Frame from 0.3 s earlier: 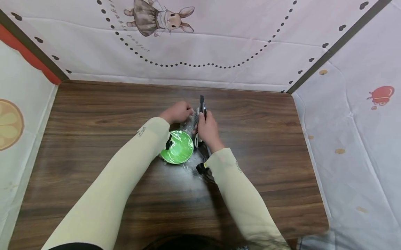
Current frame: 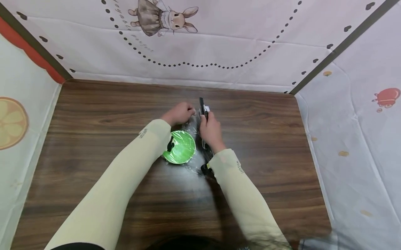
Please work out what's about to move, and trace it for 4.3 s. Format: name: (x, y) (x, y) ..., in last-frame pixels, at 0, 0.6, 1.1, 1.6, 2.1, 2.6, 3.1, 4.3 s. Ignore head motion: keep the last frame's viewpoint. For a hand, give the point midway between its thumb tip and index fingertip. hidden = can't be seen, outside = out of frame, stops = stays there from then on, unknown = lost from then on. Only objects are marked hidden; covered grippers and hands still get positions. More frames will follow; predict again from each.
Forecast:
roll of plastic wrap: (209, 142) (215, 139) (220, 137) (219, 135) (223, 132) (221, 126) (219, 120) (219, 120)
black and silver utility knife: (204, 117) (203, 120) (207, 121) (205, 121) (207, 125) (213, 128) (221, 131) (245, 139)
sheet of clear plastic wrap: (190, 142) (192, 143) (194, 143) (193, 143) (195, 140) (197, 139) (198, 140) (200, 139)
left hand: (187, 113) (186, 114) (186, 114) (185, 113) (185, 113) (180, 112) (177, 113) (174, 113)
right hand: (196, 116) (197, 120) (201, 122) (198, 123) (200, 128) (205, 130) (213, 133) (238, 142)

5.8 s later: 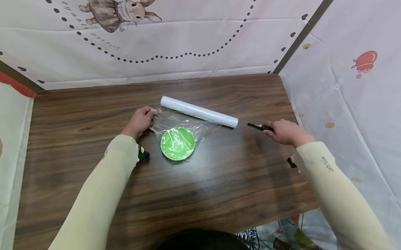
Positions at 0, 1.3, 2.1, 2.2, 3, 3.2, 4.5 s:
black and silver utility knife: (266, 128) (227, 110) (198, 110) (189, 114) (174, 109) (174, 114) (170, 119)
sheet of clear plastic wrap: (182, 132) (183, 133) (178, 134) (177, 134) (173, 137) (173, 138) (169, 137)
right hand: (254, 128) (215, 110) (189, 112) (180, 115) (162, 108) (166, 113) (164, 122)

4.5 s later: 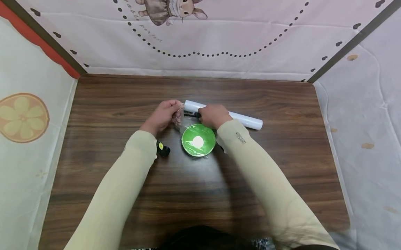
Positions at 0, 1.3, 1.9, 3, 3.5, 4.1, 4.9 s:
black and silver utility knife: (199, 115) (248, 107) (258, 117) (268, 128) (264, 133) (267, 137) (269, 138)
left hand: (175, 108) (168, 107) (167, 109) (167, 111) (167, 112) (167, 113) (163, 110)
right hand: (193, 118) (236, 110) (244, 111) (257, 120) (254, 124) (257, 130) (263, 131)

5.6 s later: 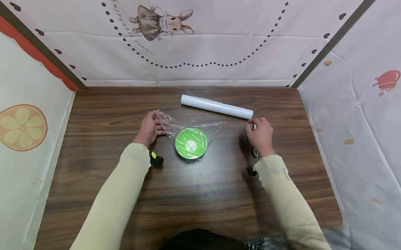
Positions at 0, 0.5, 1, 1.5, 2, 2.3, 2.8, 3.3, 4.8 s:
green bowl: (191, 144) (191, 144) (191, 144) (191, 144) (191, 143) (190, 143) (191, 144) (192, 143) (196, 135)
left hand: (153, 113) (149, 111) (130, 106) (158, 120) (177, 130) (176, 132) (176, 135) (178, 133) (184, 138)
right hand: (239, 123) (226, 120) (214, 121) (197, 126) (190, 130) (191, 131) (190, 132) (194, 130) (200, 124)

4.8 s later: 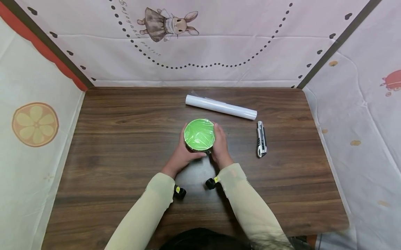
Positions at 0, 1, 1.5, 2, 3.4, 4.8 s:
left hand: (188, 137) (189, 138) (190, 139) (189, 142) (179, 131) (180, 134)
right hand: (204, 123) (195, 136) (195, 139) (194, 140) (202, 127) (208, 115)

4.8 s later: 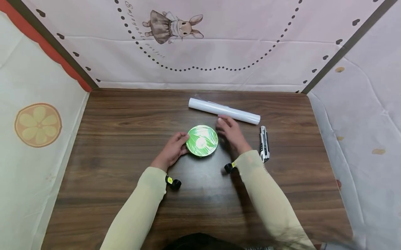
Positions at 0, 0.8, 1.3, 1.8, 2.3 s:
green bowl: (202, 140) (197, 150) stops
roll of plastic wrap: (224, 111) (225, 107) (221, 110) (204, 116) (201, 124)
sheet of clear plastic wrap: (202, 138) (197, 147) stops
left hand: (182, 136) (178, 144) stops
right hand: (210, 117) (218, 106) (216, 110) (201, 116) (198, 123)

